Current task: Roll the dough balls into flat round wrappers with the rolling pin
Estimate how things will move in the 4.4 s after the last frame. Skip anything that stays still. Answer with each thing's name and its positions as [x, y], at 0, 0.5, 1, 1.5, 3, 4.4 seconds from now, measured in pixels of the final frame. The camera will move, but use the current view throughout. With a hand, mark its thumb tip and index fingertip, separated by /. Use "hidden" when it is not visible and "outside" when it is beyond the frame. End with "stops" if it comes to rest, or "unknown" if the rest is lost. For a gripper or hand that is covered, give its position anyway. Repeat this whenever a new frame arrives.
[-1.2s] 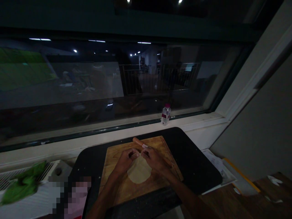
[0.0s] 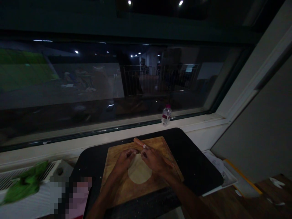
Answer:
left hand: [138, 152]/[138, 154] [138, 153]/[139, 155] [141, 154]/[141, 154] [143, 156]/[143, 155] [138, 152]/[138, 152] [138, 154]/[140, 154]
right hand: [143, 154]/[141, 157] [142, 153]/[141, 156] [145, 152]/[141, 152] [146, 153]/[143, 153] [142, 153]/[140, 155] [150, 152]/[146, 150]

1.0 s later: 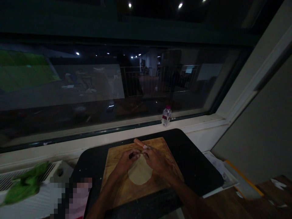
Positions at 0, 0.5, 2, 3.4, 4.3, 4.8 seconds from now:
right hand: [145, 153]/[141, 153] [146, 154]/[143, 154] [142, 154]/[141, 155] [150, 153]/[146, 151] [150, 160]/[147, 161] [150, 162]/[145, 158]

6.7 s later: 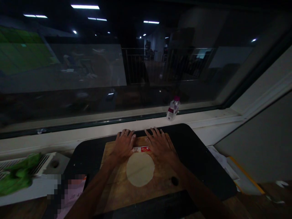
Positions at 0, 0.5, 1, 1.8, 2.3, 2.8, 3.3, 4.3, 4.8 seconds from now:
wooden rolling pin with red and white label: [141, 149] [143, 159] [143, 161] [144, 161] [144, 160] [140, 153] [141, 154] [147, 165] [145, 164]
flat round dough wrapper: [140, 169] [140, 168] [141, 168] [141, 169] [141, 168] [140, 170] [140, 168] [142, 161] [142, 161]
left hand: [134, 136]/[134, 132] [133, 149]/[134, 140] [133, 153]/[137, 148] [135, 158]/[137, 149] [135, 157]/[137, 151] [132, 142]/[131, 137] [131, 145]/[131, 138] [145, 175]/[138, 156] [141, 167]/[137, 152]
right hand: [148, 141]/[146, 131] [150, 152]/[150, 140] [151, 154]/[150, 143] [150, 157]/[149, 145] [149, 157]/[148, 145] [146, 143]/[144, 134] [147, 145]/[145, 136] [160, 166]/[152, 155] [151, 154]/[147, 150]

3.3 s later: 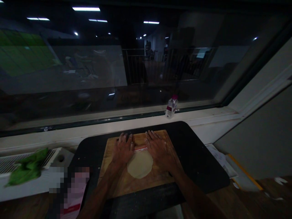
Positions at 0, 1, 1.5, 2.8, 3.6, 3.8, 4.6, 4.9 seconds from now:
wooden rolling pin with red and white label: [141, 149] [145, 157] [144, 157] [141, 158] stops
flat round dough wrapper: [140, 163] [142, 156] [142, 157] [140, 158] stops
left hand: [131, 142]/[131, 135] [144, 169]/[138, 152] [140, 162]/[137, 148] [134, 148]/[135, 146] stops
right hand: [147, 142]/[144, 133] [158, 161]/[150, 151] [150, 150]/[146, 146] [139, 143]/[138, 144] [139, 144]/[136, 145] [140, 144]/[137, 145] [140, 142]/[138, 145] [140, 142]/[137, 142]

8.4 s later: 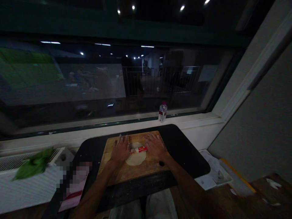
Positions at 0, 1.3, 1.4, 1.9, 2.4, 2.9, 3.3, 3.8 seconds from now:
wooden rolling pin with red and white label: [138, 150] [142, 158] [142, 158] [137, 151] [138, 151] [140, 156] stops
left hand: [128, 144]/[128, 137] [133, 164]/[129, 153] [133, 161]/[129, 151] [127, 147]/[124, 140] [126, 148]/[124, 140] [128, 153]/[126, 145] [137, 162]/[129, 146] [139, 161]/[132, 144]
right hand: [146, 143]/[144, 137] [151, 154]/[150, 144] [150, 152]/[148, 142] [142, 140]/[140, 132] [143, 141]/[142, 132] [147, 148]/[147, 139] [150, 155]/[150, 145] [146, 146]/[147, 140]

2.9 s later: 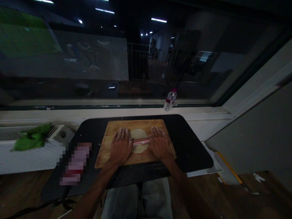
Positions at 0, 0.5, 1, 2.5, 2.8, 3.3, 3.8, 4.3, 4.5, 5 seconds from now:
wooden rolling pin with red and white label: [141, 142] [141, 143] [141, 141] [142, 142] [140, 138] [137, 137] [136, 132] [137, 134] [137, 135] [139, 140]
left hand: [130, 139]/[127, 130] [138, 148]/[131, 131] [140, 147]/[134, 130] [135, 131]/[133, 124] [137, 146]/[134, 133] [128, 140]/[130, 129] [124, 127]/[128, 119] [127, 127]/[127, 121] [127, 131]/[126, 124] [129, 145]/[127, 134]
right hand: [150, 136]/[150, 127] [152, 142]/[152, 132] [149, 133]/[150, 127] [150, 141]/[151, 133] [148, 132]/[146, 126] [149, 140]/[145, 135] [146, 127]/[143, 122] [147, 127]/[146, 119] [148, 130]/[147, 122] [149, 133]/[149, 126]

